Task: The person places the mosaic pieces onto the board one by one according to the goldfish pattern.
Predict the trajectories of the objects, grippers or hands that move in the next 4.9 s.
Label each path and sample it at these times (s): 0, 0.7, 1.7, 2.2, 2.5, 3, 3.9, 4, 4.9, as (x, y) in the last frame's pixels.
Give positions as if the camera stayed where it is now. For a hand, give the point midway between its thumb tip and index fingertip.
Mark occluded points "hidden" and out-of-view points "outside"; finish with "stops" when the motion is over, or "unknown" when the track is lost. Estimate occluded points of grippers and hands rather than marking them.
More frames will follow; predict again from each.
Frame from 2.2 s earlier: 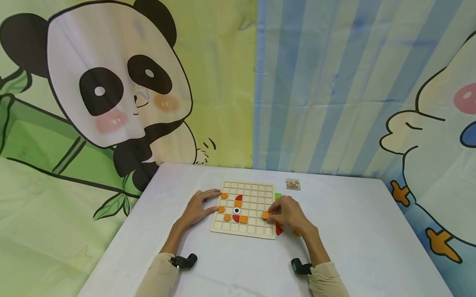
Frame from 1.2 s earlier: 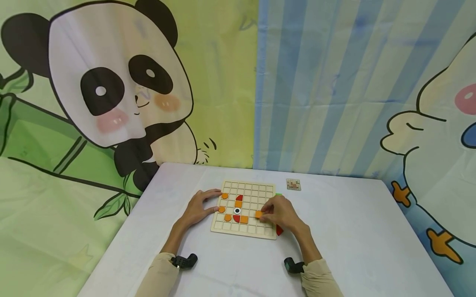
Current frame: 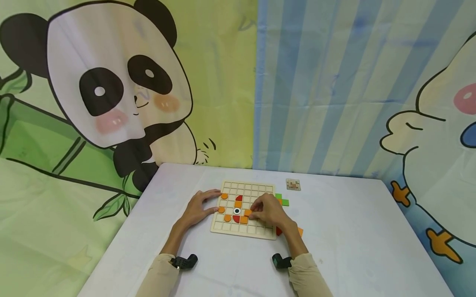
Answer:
orange square mosaic tile: (300, 232) (300, 232) (300, 232) (300, 232) (300, 232) (299, 231) (297, 225) stops
right hand: (247, 216) (245, 214) (248, 212) (266, 213) (279, 219) (296, 230) (298, 228) (298, 227) (298, 224)

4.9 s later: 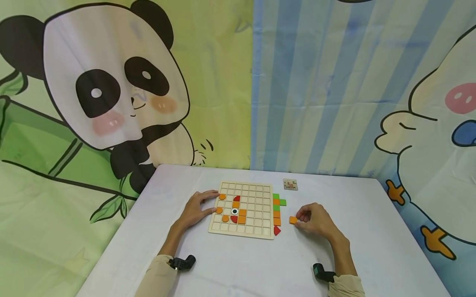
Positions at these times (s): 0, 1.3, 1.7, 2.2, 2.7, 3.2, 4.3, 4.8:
orange square mosaic tile: (293, 220) (285, 216) (278, 215) (273, 213) (266, 211) (260, 209) (250, 205) (246, 204)
right hand: (295, 223) (286, 219) (281, 218) (274, 216) (268, 214) (261, 212) (250, 208) (247, 207)

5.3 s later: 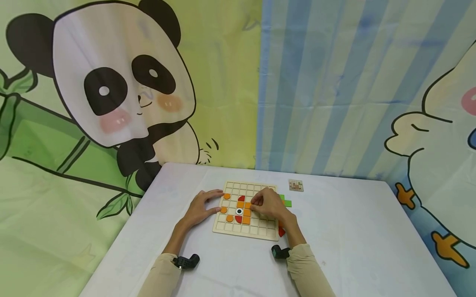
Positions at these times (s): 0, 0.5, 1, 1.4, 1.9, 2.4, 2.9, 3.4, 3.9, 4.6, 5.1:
right hand: (249, 208) (251, 207) (263, 211) (273, 216) (283, 223) (285, 227) (284, 226) (285, 227) (290, 226) stops

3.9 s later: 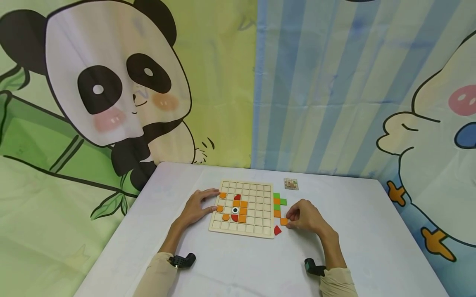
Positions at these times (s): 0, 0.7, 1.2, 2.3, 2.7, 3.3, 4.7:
orange square mosaic tile: (284, 221) (284, 221) (284, 220) (278, 218) (274, 218) (267, 220) (253, 221)
right hand: (285, 224) (286, 224) (286, 224) (280, 222) (276, 222) (268, 224) (254, 224)

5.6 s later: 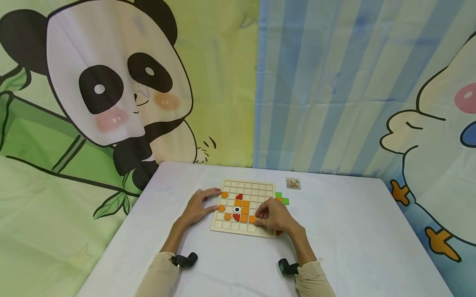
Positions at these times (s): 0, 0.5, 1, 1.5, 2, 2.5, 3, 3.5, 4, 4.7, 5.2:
right hand: (253, 223) (253, 222) (253, 222) (261, 218) (274, 214) (280, 212) (282, 216) (282, 216) (281, 219) stops

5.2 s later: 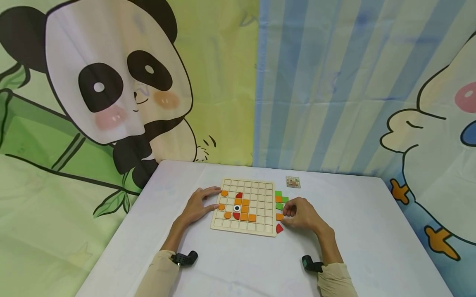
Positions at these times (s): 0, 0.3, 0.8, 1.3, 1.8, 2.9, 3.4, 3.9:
orange square mosaic tile: (280, 217) (280, 217) (282, 216) (280, 213) (276, 212) (267, 211) (264, 211) (260, 210)
right hand: (282, 219) (283, 220) (284, 219) (282, 217) (278, 216) (268, 215) (265, 214) (261, 213)

